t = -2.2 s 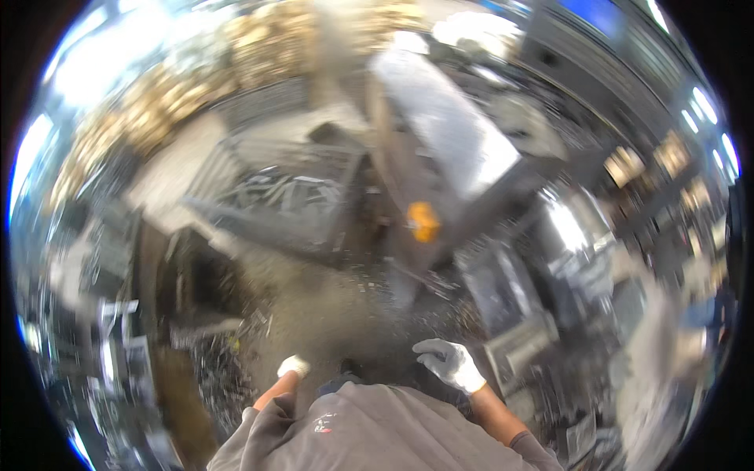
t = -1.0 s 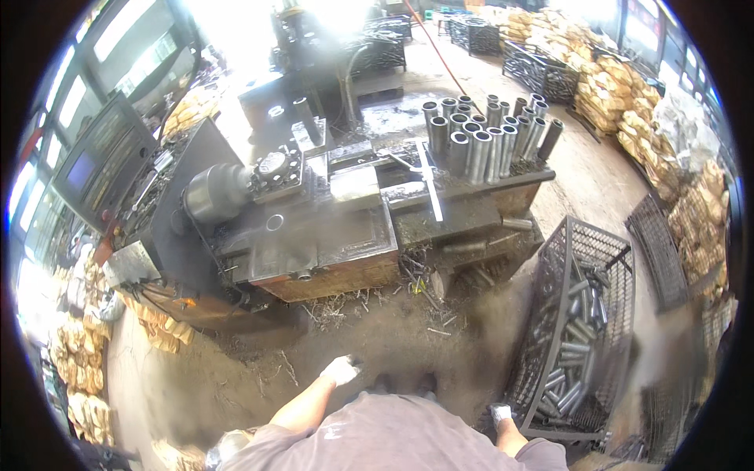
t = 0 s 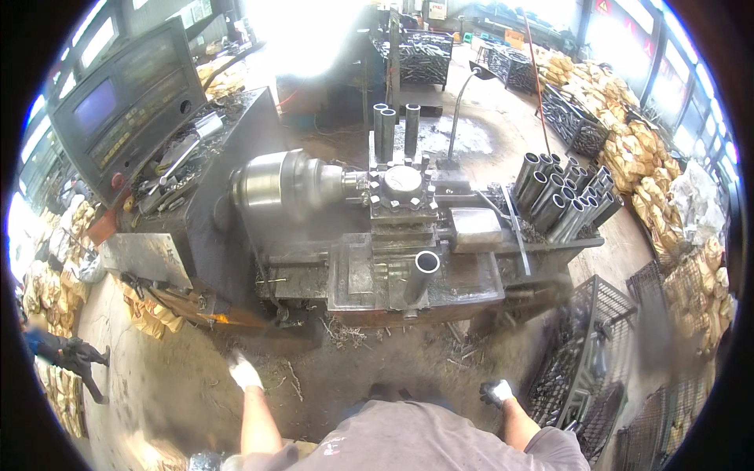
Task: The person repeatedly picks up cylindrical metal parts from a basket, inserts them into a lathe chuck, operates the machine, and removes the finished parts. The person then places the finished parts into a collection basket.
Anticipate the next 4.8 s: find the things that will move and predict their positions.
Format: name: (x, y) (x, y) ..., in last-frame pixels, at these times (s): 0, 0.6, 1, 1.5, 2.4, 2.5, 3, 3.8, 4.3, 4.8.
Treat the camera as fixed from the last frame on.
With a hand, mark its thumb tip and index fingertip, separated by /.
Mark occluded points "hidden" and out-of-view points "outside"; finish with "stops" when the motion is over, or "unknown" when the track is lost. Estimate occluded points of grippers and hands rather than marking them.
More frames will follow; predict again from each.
steel tube: (351, 185) (351, 185) (351, 185) (351, 185) (398, 184) (411, 193) (396, 182) stops
steel tube: (421, 276) (421, 276) (421, 276) (421, 276) (421, 276) (421, 276) (425, 282) (378, 164) (372, 188) (351, 184)
left hand: (234, 350)/(235, 355) (200, 329)/(209, 333) (305, 373)/(310, 374) (302, 409)/(304, 407) (246, 253)/(243, 240) (254, 243)/(252, 232) (250, 249)/(246, 233) (343, 260)/(338, 258) (214, 338)/(228, 338) (205, 343)/(215, 348)
right hand: (482, 388)/(480, 391) (504, 254)/(501, 245) (362, 183)/(365, 160) (374, 142)/(374, 143) (432, 206)/(429, 204) (444, 214)/(442, 207) (418, 316)/(421, 285) (411, 175)/(414, 167) (398, 202)/(398, 193) (355, 189)/(343, 172)

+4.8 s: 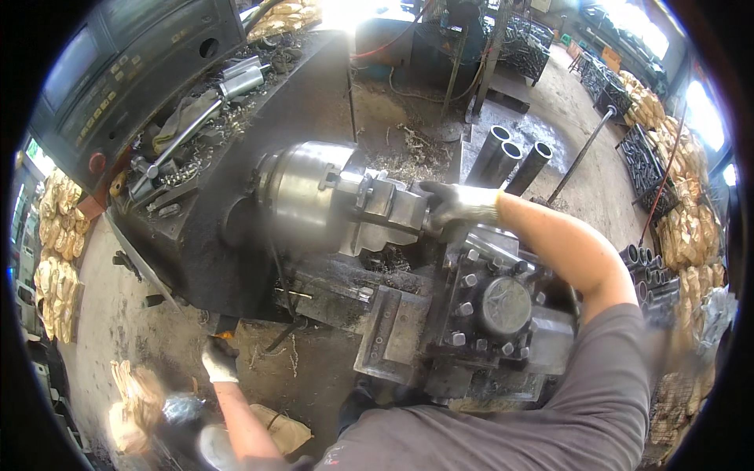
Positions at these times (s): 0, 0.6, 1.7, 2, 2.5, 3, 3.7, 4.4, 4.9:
steel tube: (492, 251) (609, 257) outside outside outside hidden hidden hidden hidden
left hand: (205, 333)/(215, 341) (158, 132)/(139, 110) outside outside outside outside unknown
right hand: (435, 227)/(422, 186) (611, 258)/(619, 247) outside/(314, 467) outside outside unknown

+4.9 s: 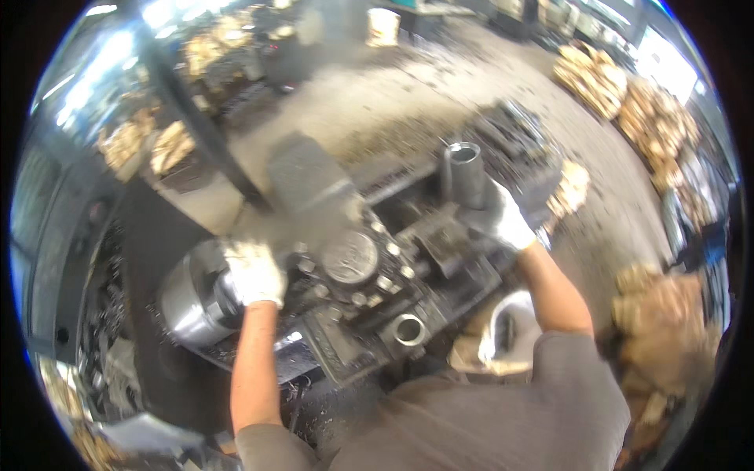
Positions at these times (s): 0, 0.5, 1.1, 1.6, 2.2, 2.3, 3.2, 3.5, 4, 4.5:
steel tube: (402, 334) (402, 334) (303, 218) (283, 247) (261, 263) (261, 263) hidden hidden hidden hidden
left hand: (277, 263)/(259, 239) (279, 264)/(260, 235) (264, 431)/(279, 419) (244, 450)/(256, 450) (218, 434)/(196, 435) (174, 379)/(148, 370) outside/(388, 470) outside outside (532, 444)/(531, 441)
right hand: (455, 216)/(459, 184) (431, 332)/(416, 289) (347, 202)/(347, 193) (281, 248)/(269, 238) (423, 282)/(391, 275) (432, 310)/(403, 305) (348, 438)/(337, 437) outside (321, 461)/(320, 458) outside

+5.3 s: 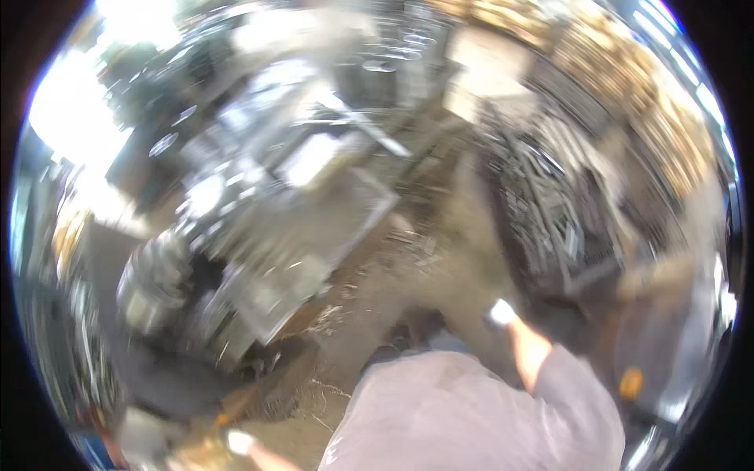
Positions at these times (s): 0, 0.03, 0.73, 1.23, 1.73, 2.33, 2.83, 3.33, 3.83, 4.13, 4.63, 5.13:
steel tube: (183, 222) (183, 222) (183, 222) (183, 222) (183, 222) (183, 222) (183, 222) (183, 222) (183, 222) (183, 222) (183, 222) (202, 212)
steel tube: hidden hidden hidden hidden (540, 247) (545, 186) (256, 338) (238, 294) (225, 283) stops
steel tube: hidden hidden hidden hidden (525, 262) (541, 215) (327, 273) (294, 254) (289, 258) stops
left hand: (216, 412)/(214, 417) (217, 411)/(213, 416) (468, 241)/(464, 238) (528, 207)/(531, 196) (522, 215)/(525, 202) (516, 223)/(522, 194) (300, 321)/(288, 316) (275, 295)/(259, 286) (255, 327)/(235, 316) (244, 348)/(232, 339) (216, 325)/(202, 316) (198, 229)/(191, 213)
right hand: (483, 317)/(483, 324) (483, 315)/(483, 323) (546, 253)/(545, 249) (527, 278)/(521, 286) (538, 267)/(535, 269) (552, 229)/(547, 215) (350, 274)/(348, 264) (307, 263)/(288, 260) (219, 208)/(215, 204) (203, 224)/(206, 221) (159, 151)/(157, 148) (226, 213)/(227, 211)

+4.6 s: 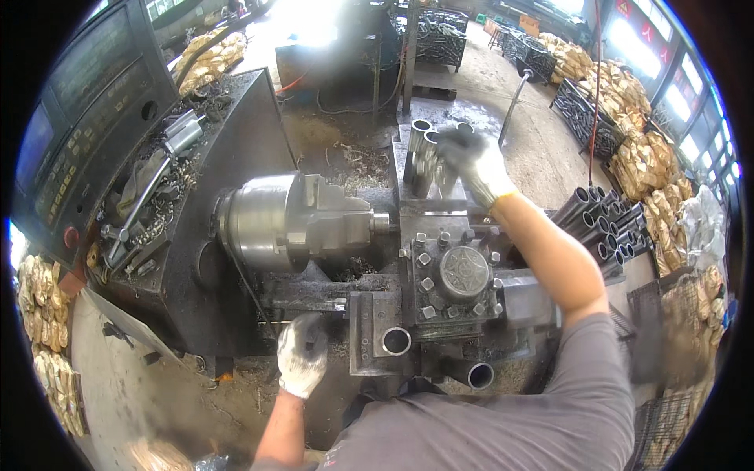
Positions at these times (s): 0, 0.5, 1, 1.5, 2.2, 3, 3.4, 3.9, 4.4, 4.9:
steel tube: (381, 220) (393, 217) (447, 221) (451, 221) (456, 222) (510, 188) (577, 337) (441, 451) outside hidden
steel tube: (395, 343) (395, 343) (394, 344) (395, 194) (383, 217) (383, 228) (383, 228) (383, 228) hidden hidden
left hand: (323, 332)/(318, 314) (376, 226)/(382, 205) (402, 355)/(393, 312) (336, 250)/(328, 229) (206, 378)/(220, 382) (115, 231)/(95, 209) (128, 232)/(114, 208) (361, 448)/(352, 443) outside outside
right hand: (435, 143)/(433, 134) (410, 239)/(406, 232) (472, 212)/(476, 203) (439, 221)/(442, 198) (393, 225)/(381, 201) (508, 192)/(518, 176) (571, 336)/(582, 289) (438, 451)/(410, 447) outside unknown

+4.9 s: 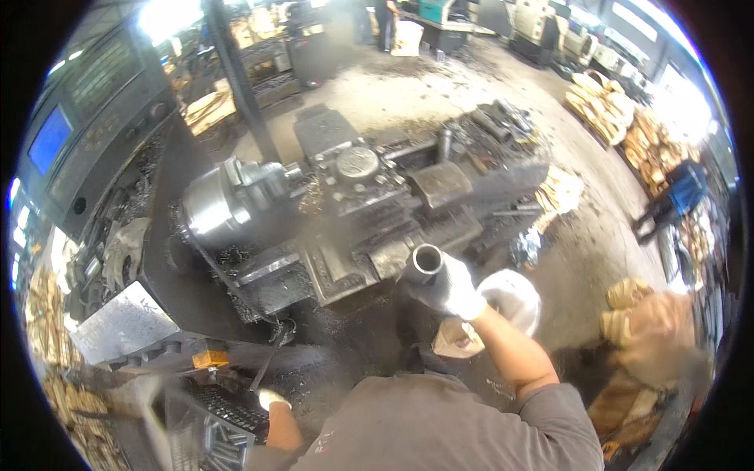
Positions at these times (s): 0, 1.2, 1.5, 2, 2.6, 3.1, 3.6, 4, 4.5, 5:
steel tube: (292, 173) (292, 173) (292, 173) (300, 169) (478, 144) hidden hidden hidden hidden hidden
steel tube: (422, 266) (401, 239) (401, 239) (401, 239) (401, 239) (401, 238) (321, 152) (301, 182) (297, 171) (297, 171)
left hand: (268, 376)/(271, 379) (244, 223)/(219, 188) (250, 198)/(245, 161) (306, 192)/(296, 167) (294, 195)/(284, 168) (295, 188)/(283, 165) (259, 329)/(260, 327) (216, 391)/(226, 388) (217, 381)/(214, 387) (151, 159)/(128, 140)
right hand: (411, 288)/(421, 259) (317, 134)/(313, 139) (342, 142)/(343, 139) (316, 189)/(322, 187) (478, 190)/(480, 186) (411, 244)/(406, 215) (358, 147)/(357, 143) (322, 180)/(311, 174) (337, 152)/(321, 134) (403, 243)/(391, 235)

